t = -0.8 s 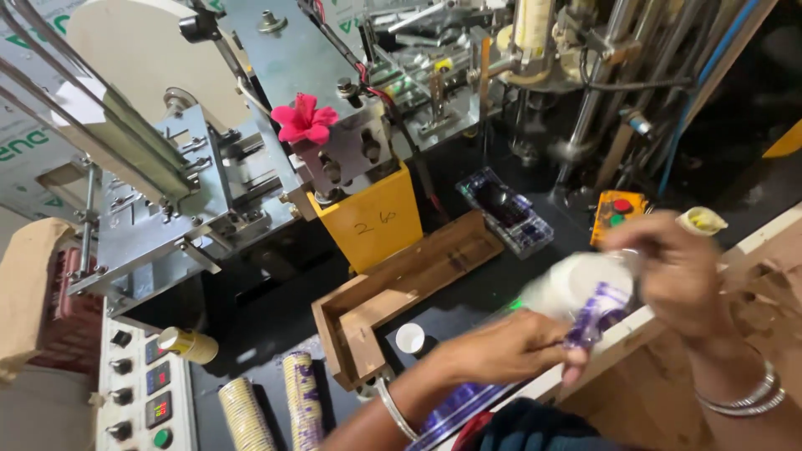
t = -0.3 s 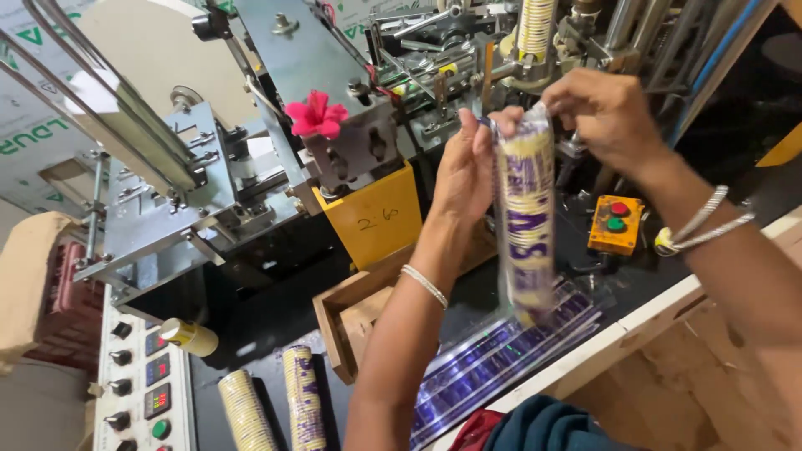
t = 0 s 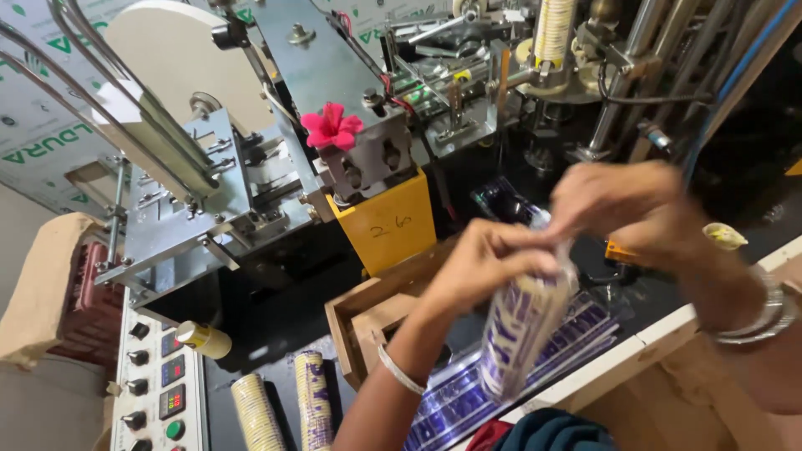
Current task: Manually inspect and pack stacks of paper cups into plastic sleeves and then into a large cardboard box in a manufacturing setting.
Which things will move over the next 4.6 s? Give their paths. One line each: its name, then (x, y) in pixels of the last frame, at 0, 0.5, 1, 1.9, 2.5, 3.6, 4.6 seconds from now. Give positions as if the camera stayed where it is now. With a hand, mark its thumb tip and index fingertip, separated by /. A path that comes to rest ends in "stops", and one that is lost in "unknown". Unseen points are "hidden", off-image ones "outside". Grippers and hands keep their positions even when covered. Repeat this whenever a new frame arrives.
cup stack in purple-printed plastic sleeve: (524, 319) (499, 356) (529, 323) (493, 429) (343, 390) (314, 424) outside
sleeved stack of pale yellow cups: (257, 413) (257, 413) (257, 413) (257, 413) (257, 413) (261, 444) outside
sleeved cup stack with purple lettering: (313, 403) (313, 403) (313, 403) (313, 403) (313, 403) (324, 417) outside
single yellow and white paper cup: (422, 342) (422, 342) (422, 342) (422, 342) (410, 332) (373, 296) (373, 296)
left hand: (550, 261)/(561, 246) (531, 306)/(515, 305) (518, 311)/(499, 310) (449, 433)/(456, 413) (373, 404)/(346, 383) (301, 425)/(249, 430) outside
right hand: (600, 243)/(568, 228) (548, 268)/(542, 253) (525, 367)/(506, 267) (517, 408)/(539, 401) (418, 340)/(406, 316) (346, 412)/(345, 369) outside/(310, 444)

